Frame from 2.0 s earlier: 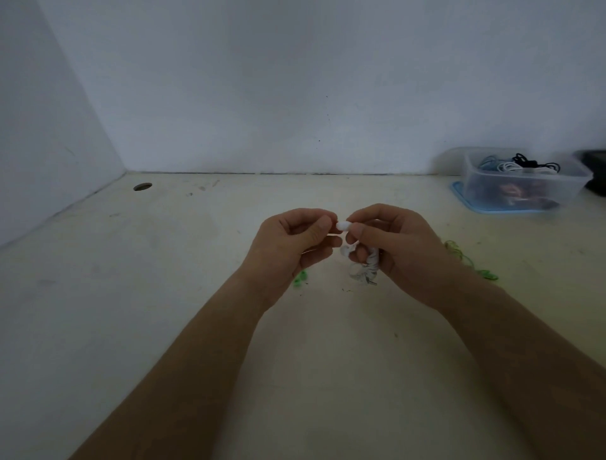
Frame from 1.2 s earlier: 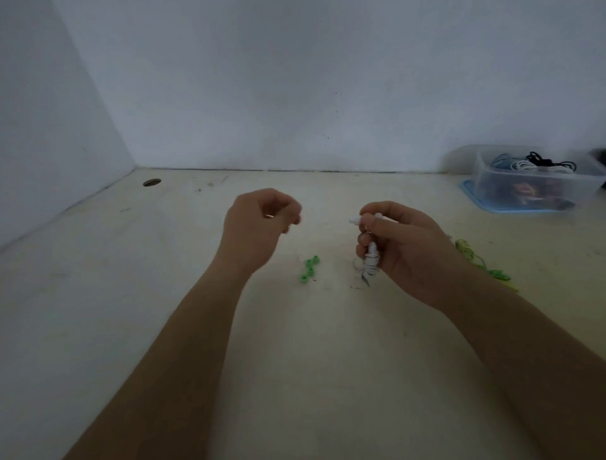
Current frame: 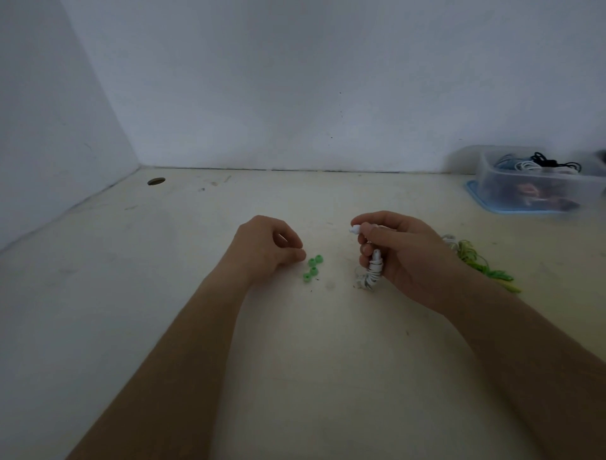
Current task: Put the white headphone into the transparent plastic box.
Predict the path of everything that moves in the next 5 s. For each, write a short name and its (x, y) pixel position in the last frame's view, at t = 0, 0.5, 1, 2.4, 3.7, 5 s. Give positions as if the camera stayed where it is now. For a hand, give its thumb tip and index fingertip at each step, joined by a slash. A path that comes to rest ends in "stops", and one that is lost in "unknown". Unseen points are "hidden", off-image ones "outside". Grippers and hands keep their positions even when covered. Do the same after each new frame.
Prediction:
white bundled headphone: (374, 268) (375, 271) (371, 266) (373, 263) (376, 270) (387, 235)
white ear tip: hidden hidden (337, 225) (344, 224) (347, 235) (378, 197)
left hand: (304, 252)/(301, 247) (297, 242)/(294, 230) (334, 236)/(337, 223) (335, 229)/(340, 217) (344, 240)/(342, 228) (392, 266)/(373, 219)
right hand: (359, 230)/(349, 227) (360, 233)/(349, 230) (356, 229)/(350, 225) (358, 226)/(355, 223) (359, 235)/(351, 233) (387, 201)/(370, 199)

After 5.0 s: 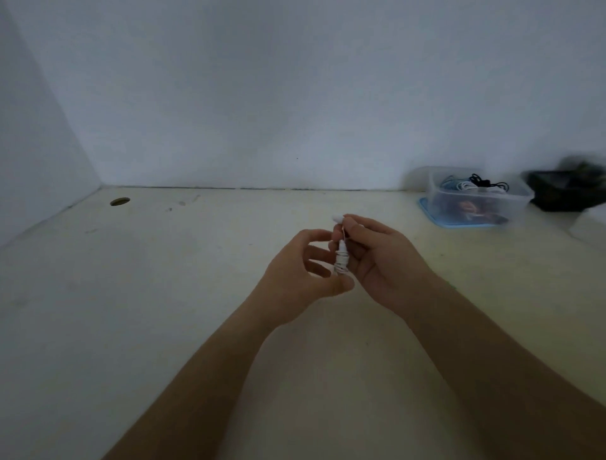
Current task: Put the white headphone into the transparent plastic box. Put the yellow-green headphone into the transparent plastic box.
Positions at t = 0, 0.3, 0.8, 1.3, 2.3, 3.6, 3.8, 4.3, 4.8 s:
white bundled headphone: (341, 257) (355, 234) (464, 186) (471, 180) (474, 193) stops
yellow-green headphone: (418, 265) (418, 265) (418, 265) (418, 265) (418, 265) (419, 269) (426, 268) (433, 255) (405, 216)
left hand: (351, 281)/(334, 238) (362, 254)/(344, 230) (454, 201)/(450, 184) (454, 175)/(461, 172) (433, 186)/(445, 190) (390, 270)/(396, 260) (390, 270)/(394, 261) (382, 274)/(393, 264) (384, 242)/(381, 222)
right hand: (345, 222)/(331, 220) (368, 204)/(359, 201) (487, 175)/(491, 166) (488, 174)/(480, 169) (485, 169)/(480, 181) (420, 252)/(415, 248) (430, 254)/(416, 247) (432, 242)/(421, 248) (405, 198)/(392, 205)

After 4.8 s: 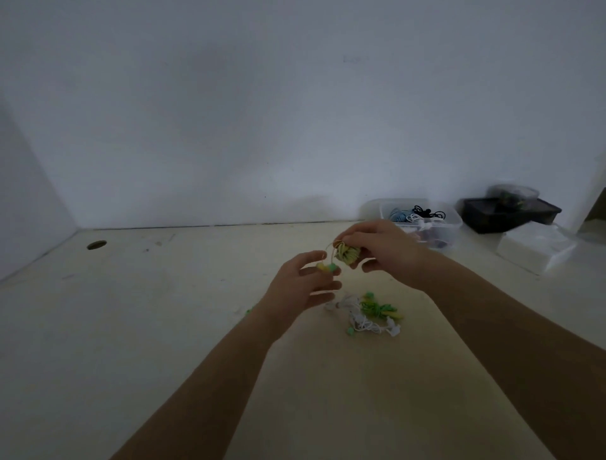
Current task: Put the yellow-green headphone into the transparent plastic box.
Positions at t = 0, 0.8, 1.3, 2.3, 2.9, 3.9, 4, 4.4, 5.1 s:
yellow-green headphone: (347, 253) (303, 288) (330, 295) (291, 300) (295, 301) (300, 301) stops
green ear tip: (244, 328) (244, 328) (244, 328) hidden (258, 276) (262, 281) (263, 281) (265, 284) (267, 286)
left hand: (331, 275)/(329, 258) (288, 311)/(287, 283) (231, 286)/(236, 282) (248, 296)/(243, 295) (261, 283)/(259, 271) (258, 284)/(263, 274) (258, 285)/(262, 275) (259, 287)/(265, 278) (259, 289)/(266, 279)
right hand: (345, 238)/(335, 245) (275, 296)/(285, 299) (299, 272)/(303, 273) (267, 279)/(262, 276) (273, 277)/(270, 275) (275, 281)/(270, 278) stops

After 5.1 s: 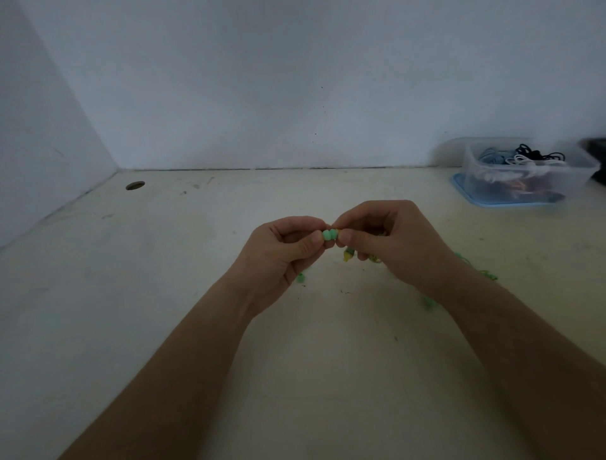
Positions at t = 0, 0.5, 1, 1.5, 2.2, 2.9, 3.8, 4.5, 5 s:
green ear tip: (327, 235) (328, 234) (329, 232) (331, 232) (350, 204) hidden hidden (364, 228) (362, 232)
green ear tip: (301, 278) (301, 278) (301, 278) (301, 278) (301, 278) (301, 278) (313, 233) (320, 232) (320, 238)
left hand: (318, 238)/(325, 227) (319, 237)/(327, 226) (321, 236)/(329, 224) (320, 234)/(329, 226) (339, 245)/(337, 234) (309, 238)/(311, 239) (309, 239)/(315, 230) (310, 238)/(318, 226) (313, 244)/(319, 232)
right hand: (341, 233)/(334, 228) (341, 235)/(334, 227) (340, 233)/(334, 227) (340, 234)/(335, 227) (355, 212)/(351, 207) (334, 233)/(335, 234) (337, 231)/(335, 228) (335, 232)/(332, 230) (333, 241)/(330, 236)

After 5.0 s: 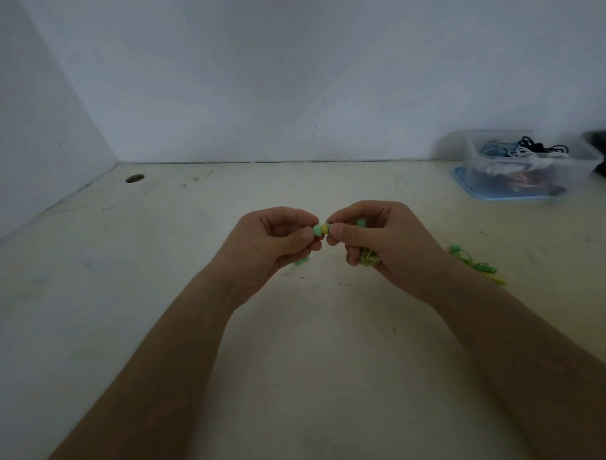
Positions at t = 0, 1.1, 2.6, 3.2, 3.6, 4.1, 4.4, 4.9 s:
yellow-green headphone: (368, 257) (369, 258) (375, 255) (377, 255) (376, 254) (384, 229) (437, 223) (543, 157)
green ear tip: (318, 230) (322, 236) (327, 232) (326, 230) (327, 228) (356, 197) (419, 184) hidden
left hand: (311, 235)/(318, 224) (317, 241)/(324, 228) (316, 237)/(327, 225) (315, 234)/(326, 222) (317, 228)/(327, 221) (360, 230)/(348, 211) (434, 248)/(434, 216) (536, 145)/(554, 140)
right hand: (332, 233)/(328, 227) (333, 236)/(330, 233) (338, 234)/(332, 230) (340, 232)/(331, 228) (340, 229)/(334, 227) (361, 202)/(353, 203) (416, 194)/(411, 195) (545, 152)/(527, 144)

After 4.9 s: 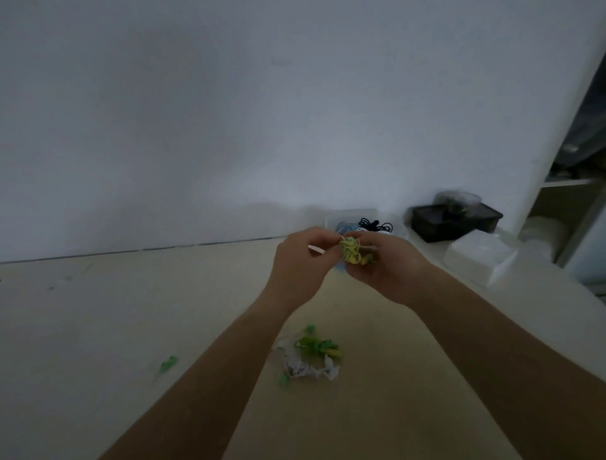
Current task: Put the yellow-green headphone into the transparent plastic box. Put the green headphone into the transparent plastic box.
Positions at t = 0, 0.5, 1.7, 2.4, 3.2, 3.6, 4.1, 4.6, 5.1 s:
yellow-green headphone: (351, 250) (354, 231) stops
green headphone: (318, 346) (318, 346) (312, 343) (306, 307) (242, 330) (231, 333) (235, 334) (242, 346) (229, 355)
green ear tip: (172, 360) (172, 360) (172, 360) (172, 360) (172, 360) (172, 360) (172, 360) (177, 344) (182, 326)
left hand: (341, 245)/(347, 243) (343, 224)/(350, 221) (282, 334)/(290, 324) (268, 343)/(267, 316) (200, 316)/(190, 303) (187, 299)/(179, 295) (173, 333)/(179, 330) (179, 343)/(180, 342) (176, 331)/(180, 319)
right hand: (355, 245)/(343, 239) (374, 206)/(374, 213) (316, 346)/(312, 335) (300, 299)/(295, 296) (235, 314)/(212, 305) (194, 299)/(198, 297) (205, 304)/(204, 302) (212, 318)/(211, 316) (198, 324)/(196, 320)

